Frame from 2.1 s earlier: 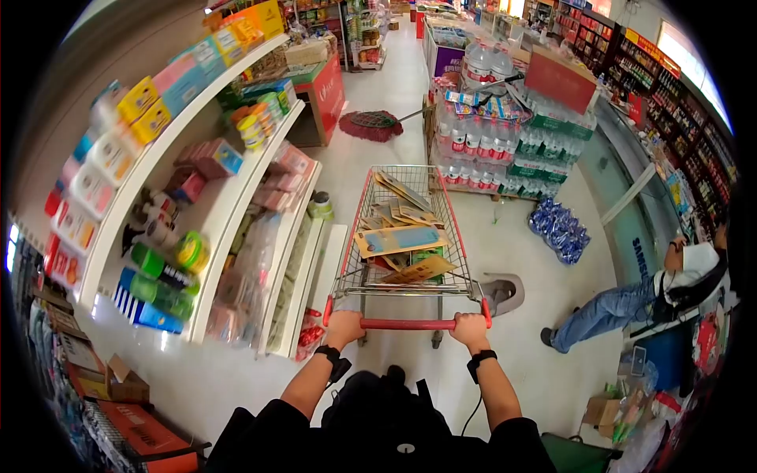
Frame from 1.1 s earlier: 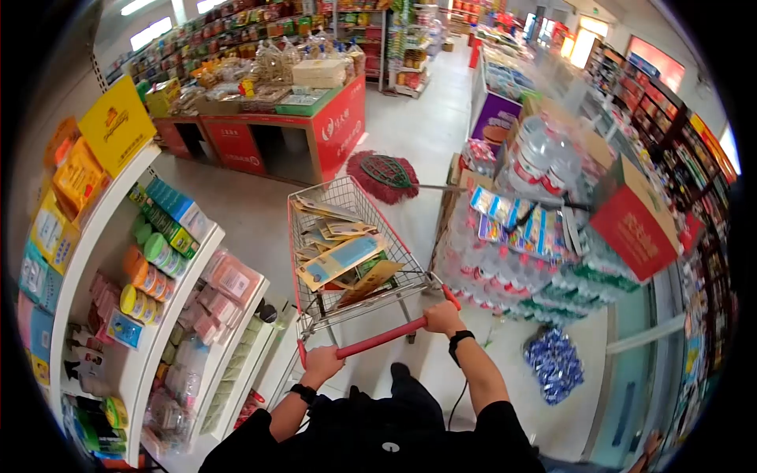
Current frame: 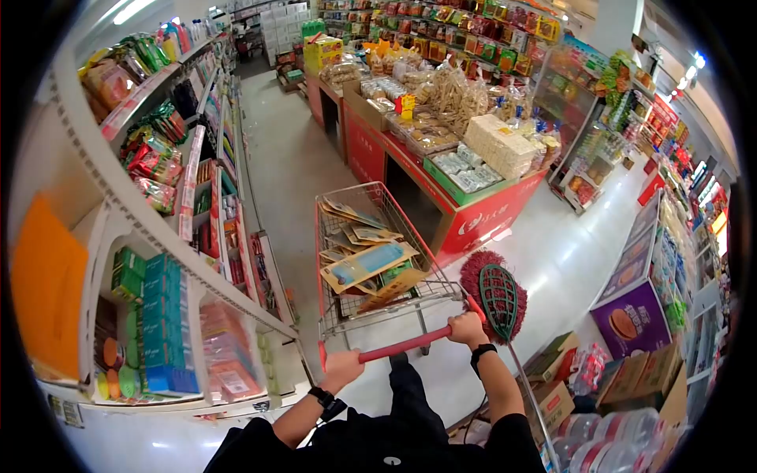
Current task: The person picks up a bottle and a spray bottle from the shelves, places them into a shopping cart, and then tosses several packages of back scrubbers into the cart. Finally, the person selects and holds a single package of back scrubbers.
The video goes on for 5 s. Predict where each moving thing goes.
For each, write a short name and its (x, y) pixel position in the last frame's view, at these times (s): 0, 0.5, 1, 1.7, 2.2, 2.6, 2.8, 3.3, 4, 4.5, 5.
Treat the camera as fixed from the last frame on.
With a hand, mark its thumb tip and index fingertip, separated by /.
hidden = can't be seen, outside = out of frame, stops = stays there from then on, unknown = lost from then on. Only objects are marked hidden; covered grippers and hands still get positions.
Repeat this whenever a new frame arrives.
metal shopping cart with red handle: (378, 267) (351, 182) (324, 134) (301, 98) (284, 85) (278, 76) (275, 73) (268, 67) (263, 59) (258, 58) (256, 55)
left hand: (362, 362)/(357, 361) (342, 252)/(336, 251) (316, 177)/(311, 177) (293, 125)/(288, 127) (275, 106)/(272, 107) (268, 93)/(265, 94) (266, 89)/(263, 90) (260, 79)/(258, 80) (258, 69)/(256, 70) (256, 64)/(255, 65) (254, 61)/(253, 61)
right hand: (449, 331)/(454, 328) (412, 222)/(416, 221) (372, 160)/(376, 159) (334, 113)/(336, 111) (310, 95)/(312, 94) (298, 84)/(300, 83) (293, 79)/(295, 78) (285, 73)/(287, 71) (278, 62)/(279, 61) (275, 58)/(276, 57) (271, 55)/(272, 54)

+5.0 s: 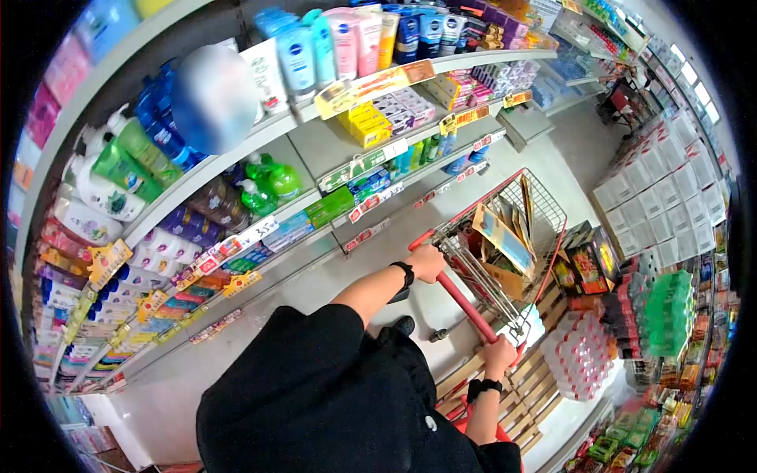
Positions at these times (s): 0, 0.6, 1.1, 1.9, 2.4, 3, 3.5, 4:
metal shopping cart with red handle: (497, 251) (556, 181) (582, 162) (594, 144) (596, 139) (600, 126) (598, 116) (597, 115)
blue back scrubber in yellow package: (505, 240) (505, 240) (505, 240) (592, 140) (599, 132) (593, 74) (579, 55) (565, 28)
left hand: (429, 275)/(427, 269) (511, 205)/(508, 202) (547, 172)/(544, 169) (585, 128)/(577, 132) (592, 125)/(591, 126) (582, 76)/(579, 72) (571, 62)/(565, 57) (563, 47)/(558, 41)
right hand: (490, 338)/(496, 343) (555, 259)/(559, 261) (583, 217)/(585, 220) (602, 185)/(604, 186) (606, 175)/(609, 177) (612, 155)/(614, 156) (609, 145)/(610, 146) (606, 142)/(608, 143)

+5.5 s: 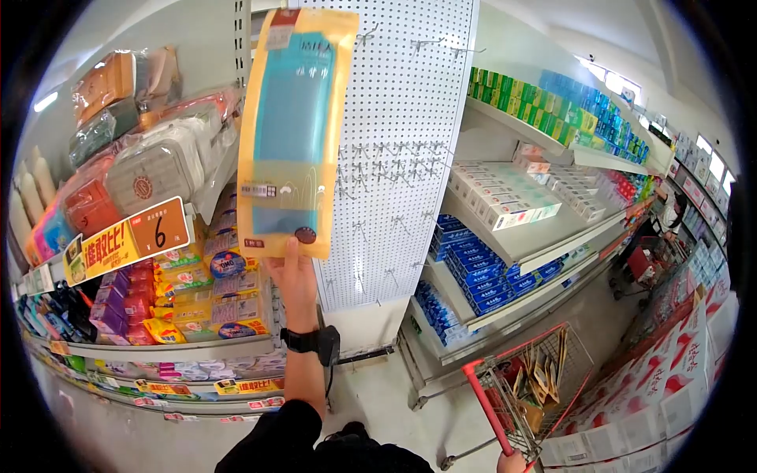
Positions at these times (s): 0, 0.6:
left hand: (288, 241)/(273, 228) (302, 231)/(286, 218)

